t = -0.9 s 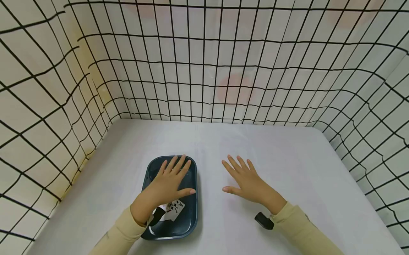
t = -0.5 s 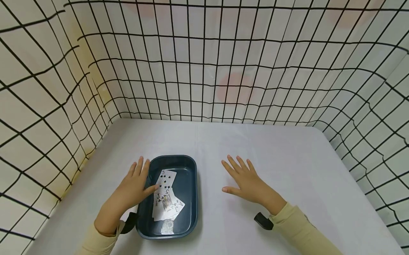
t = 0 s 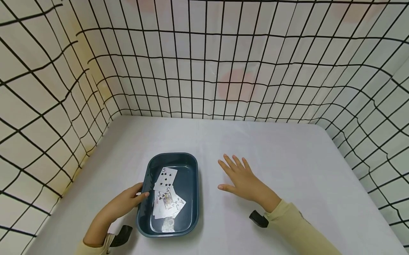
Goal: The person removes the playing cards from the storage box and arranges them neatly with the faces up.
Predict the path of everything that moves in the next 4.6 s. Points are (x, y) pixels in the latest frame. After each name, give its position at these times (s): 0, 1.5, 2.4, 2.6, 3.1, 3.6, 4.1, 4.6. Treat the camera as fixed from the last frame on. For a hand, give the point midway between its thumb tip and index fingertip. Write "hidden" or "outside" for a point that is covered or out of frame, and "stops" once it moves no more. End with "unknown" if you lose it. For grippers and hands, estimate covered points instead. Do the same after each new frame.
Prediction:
five of spades card: (166, 178) (163, 178) (198, 156) (209, 161) (211, 177) stops
right hand: (221, 173) (170, 177) (198, 145) (209, 150) (214, 168) (213, 163) (177, 160) (161, 193)

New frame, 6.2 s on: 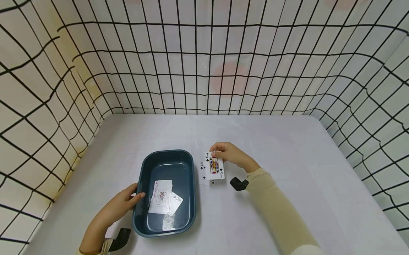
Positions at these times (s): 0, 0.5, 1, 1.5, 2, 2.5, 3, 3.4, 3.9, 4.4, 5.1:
jack of spades card: (215, 166) (225, 173) stops
joker card: (161, 196) (161, 196) (161, 196) (161, 196) (161, 196) (161, 196) (163, 191) (162, 188) (163, 178) (196, 162) (243, 172)
right hand: (213, 154) (227, 162) (226, 161) (211, 152) (175, 156) (156, 178) (165, 183) (165, 181) (162, 170) (194, 151) (244, 162)

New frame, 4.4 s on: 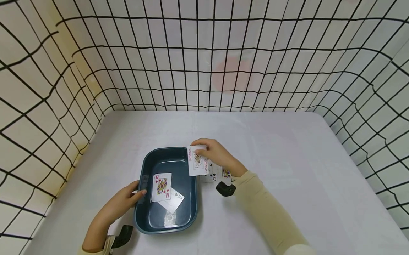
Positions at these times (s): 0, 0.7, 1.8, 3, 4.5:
joker card: (198, 161) (245, 170) stops
right hand: (196, 148) (246, 160) (242, 155) (163, 163) (163, 171)

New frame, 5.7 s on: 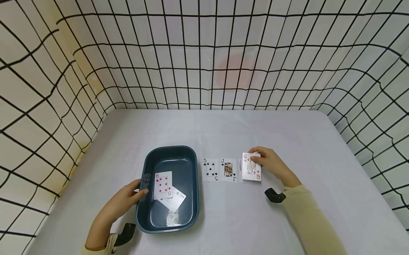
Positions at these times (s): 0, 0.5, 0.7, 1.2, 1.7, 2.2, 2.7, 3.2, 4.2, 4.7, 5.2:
queen of diamonds card: (252, 166) (266, 171) stops
six of diamonds card: (163, 185) (163, 185) (163, 185) (163, 185) (163, 185) (163, 185) (163, 185) (163, 185) (163, 186) (166, 182) (204, 162)
right hand: (251, 156) (266, 161) (265, 161) (266, 162) (258, 155) (223, 149) (184, 153) (159, 163) (165, 179) (163, 170) (201, 149)

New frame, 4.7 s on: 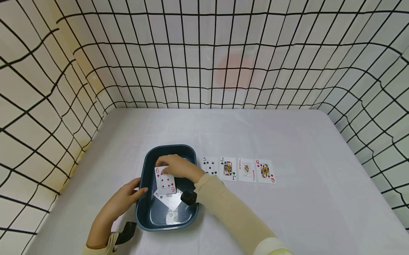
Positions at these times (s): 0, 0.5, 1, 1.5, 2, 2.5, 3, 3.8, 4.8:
six of diamonds card: (166, 180) (203, 160) (249, 161) (283, 166) (282, 170) stops
right hand: (162, 169) (200, 148) (248, 150) (282, 155) (282, 161) (282, 159) (270, 147) (189, 145) (161, 192)

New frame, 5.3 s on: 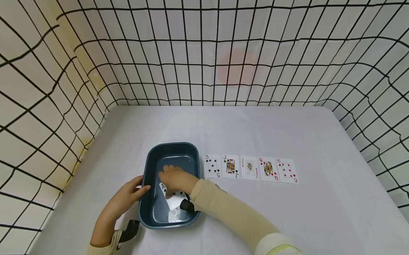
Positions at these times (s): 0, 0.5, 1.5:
ace of spades card: (173, 194) (171, 185) (256, 162)
right hand: (167, 187) (165, 175) (251, 150)

